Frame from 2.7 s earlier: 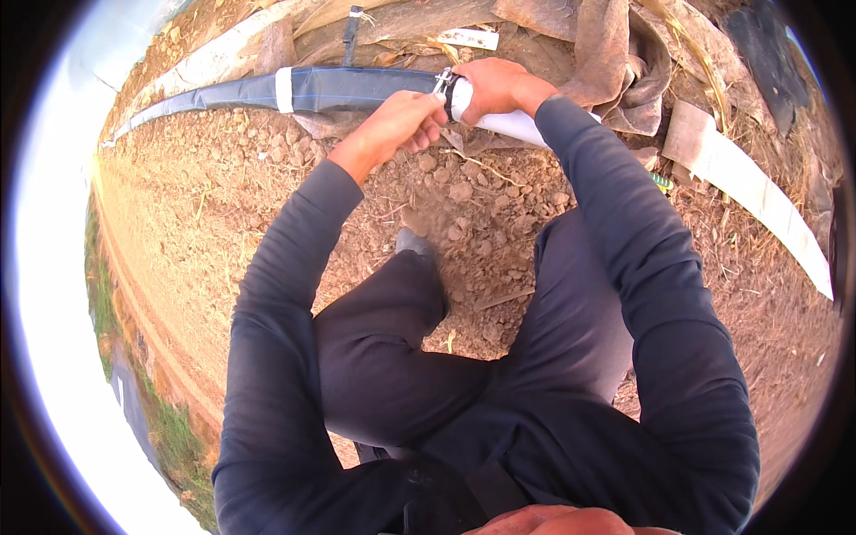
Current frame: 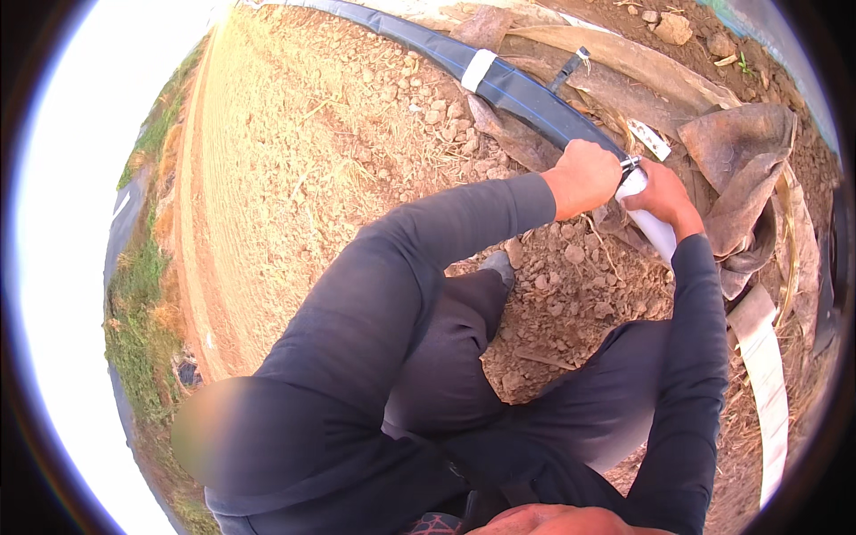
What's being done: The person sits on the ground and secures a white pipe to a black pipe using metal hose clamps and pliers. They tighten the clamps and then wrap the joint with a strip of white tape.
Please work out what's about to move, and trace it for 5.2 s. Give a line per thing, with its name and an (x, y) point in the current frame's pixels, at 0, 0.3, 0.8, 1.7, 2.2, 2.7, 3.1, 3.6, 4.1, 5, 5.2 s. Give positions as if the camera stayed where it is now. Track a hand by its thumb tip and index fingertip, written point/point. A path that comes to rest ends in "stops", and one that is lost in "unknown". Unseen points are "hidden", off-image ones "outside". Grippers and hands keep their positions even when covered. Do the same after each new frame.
left hand: (607, 183)/(594, 182) (619, 180)/(613, 196) (623, 173)/(624, 202) (611, 186)/(603, 185) (613, 188)/(605, 188) (610, 179)/(594, 189) (611, 161)/(603, 192) (610, 166)/(593, 169) (605, 164)/(599, 184) (609, 180)/(590, 183) (609, 167)/(603, 198)

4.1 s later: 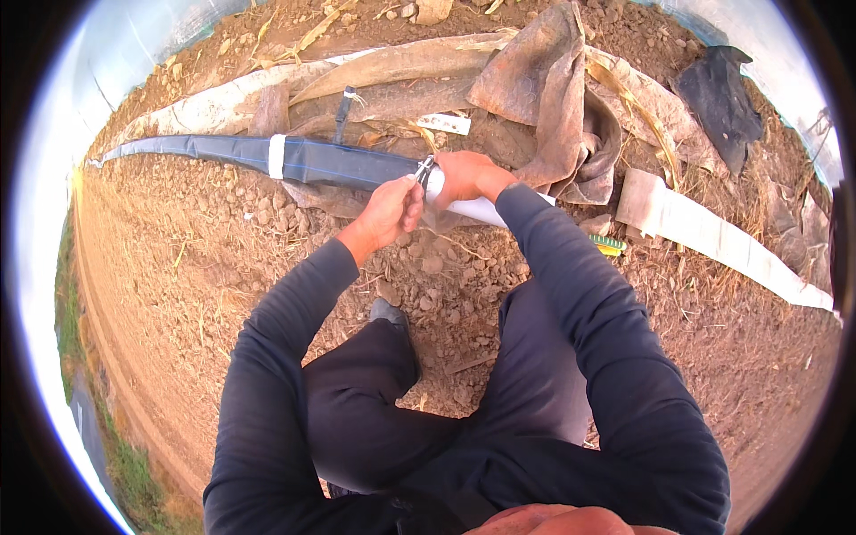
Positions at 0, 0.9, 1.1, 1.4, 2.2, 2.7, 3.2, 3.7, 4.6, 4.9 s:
left hand: (411, 175)/(414, 196) (422, 186)/(408, 199) (415, 174)/(425, 204) (420, 182)/(412, 202) (418, 183)/(400, 193) (411, 173)/(408, 194) (411, 172)/(400, 191) (404, 167)/(409, 193) (412, 176)/(391, 183) (409, 169)/(404, 195)

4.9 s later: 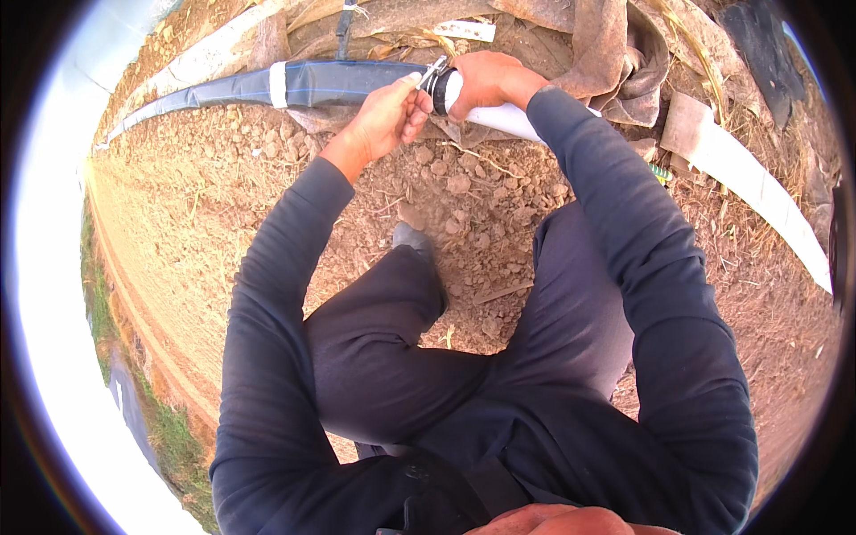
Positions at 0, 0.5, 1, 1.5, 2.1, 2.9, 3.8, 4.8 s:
left hand: (426, 78)/(422, 107) (429, 85)/(411, 93) (430, 83)/(420, 100) (423, 79)/(434, 105) (421, 83)/(406, 101) (433, 85)/(416, 101) (433, 78)/(432, 109) (428, 74)/(423, 102)

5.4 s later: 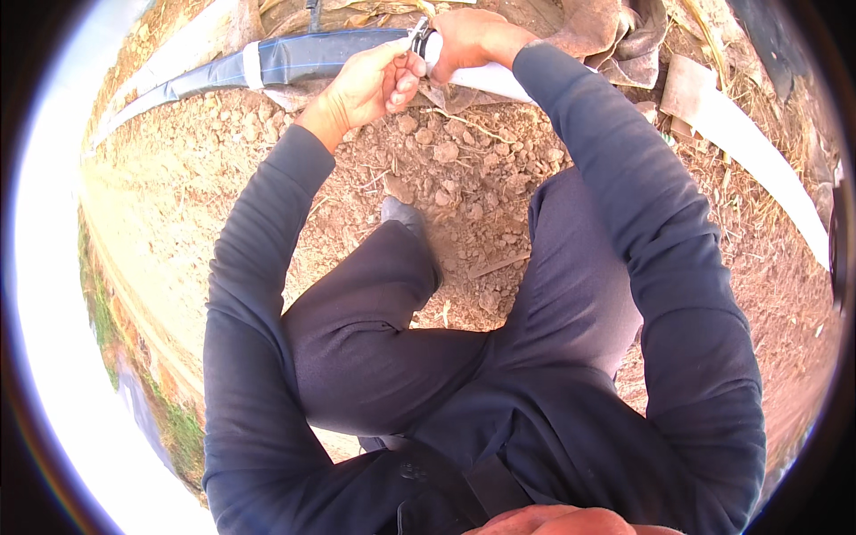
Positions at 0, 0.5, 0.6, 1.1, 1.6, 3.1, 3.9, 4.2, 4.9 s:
green and yellow pliers: (665, 135) (665, 135) (665, 135) (665, 135) (665, 135) (309, 113) (379, 123) stops
metal hose clamp: (419, 37) (421, 41) (421, 40) (429, 43) (430, 54) stops
left hand: (408, 36)/(415, 70) (411, 54)/(401, 76) (409, 48)/(405, 70) (418, 51)/(425, 70) (383, 11)/(372, 35) (317, 124)/(349, 105) (357, 160)/(393, 133) (358, 154)/(391, 133) (349, 144)/(362, 151)
right hand: (444, 80)/(445, 51) (446, 80)/(446, 48) (445, 78)/(446, 44) (449, 70)/(440, 43) (688, 137)/(694, 129) (426, 13)/(438, 31) (362, 110)/(379, 117) (363, 108)/(378, 116) (383, 84)/(375, 103)

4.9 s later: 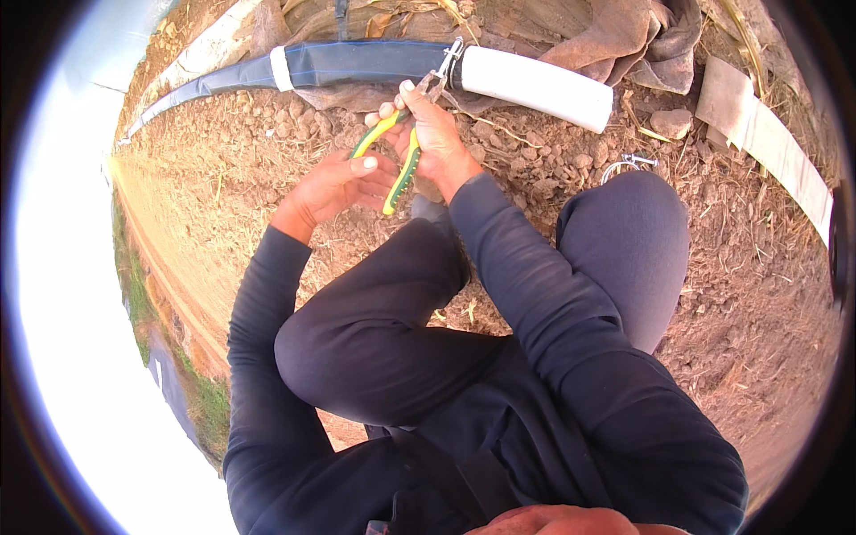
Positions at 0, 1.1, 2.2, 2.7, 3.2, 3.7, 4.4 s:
left hand: (371, 151)/(387, 153) (383, 154)/(413, 154) (376, 139)/(421, 150) (365, 130)/(420, 153) (379, 144)/(401, 152) (404, 179)/(377, 121) (407, 171)/(392, 155)

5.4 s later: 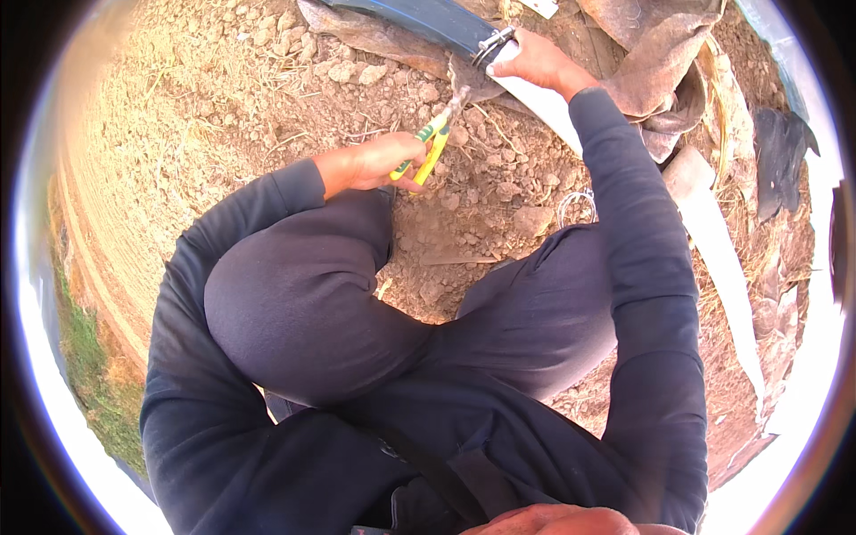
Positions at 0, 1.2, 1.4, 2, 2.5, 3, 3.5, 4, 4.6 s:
left hand: (432, 157)/(438, 155) (459, 73)/(474, 69) (460, 77)/(476, 68) (454, 82)/(472, 67) (455, 66)/(463, 64) (480, 44)/(489, 48) (480, 49)/(487, 49) (469, 37)/(484, 47) (421, 170)/(409, 131)
right hand: (496, 67)/(508, 42) (480, 75)/(510, 46) (485, 75)/(498, 41) (488, 80)/(496, 54) (501, 51)/(494, 48) (497, 57)/(494, 50) (486, 58)/(495, 61) (483, 82)/(507, 41) (479, 70)/(511, 40)

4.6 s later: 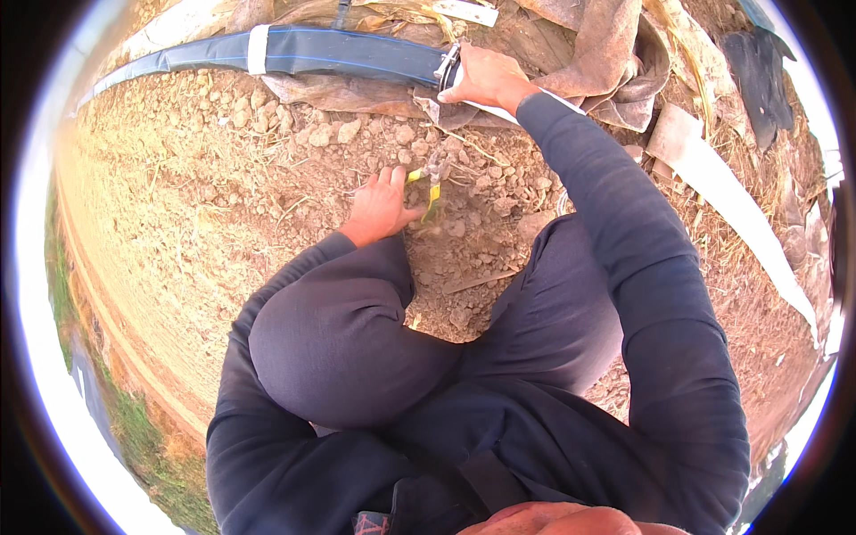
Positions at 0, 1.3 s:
green and yellow pliers: (427, 183) (397, 83)
left hand: (420, 206)/(399, 173) (354, 126)/(353, 77)
right hand: (444, 98)/(466, 59) (384, 54)/(358, 73)

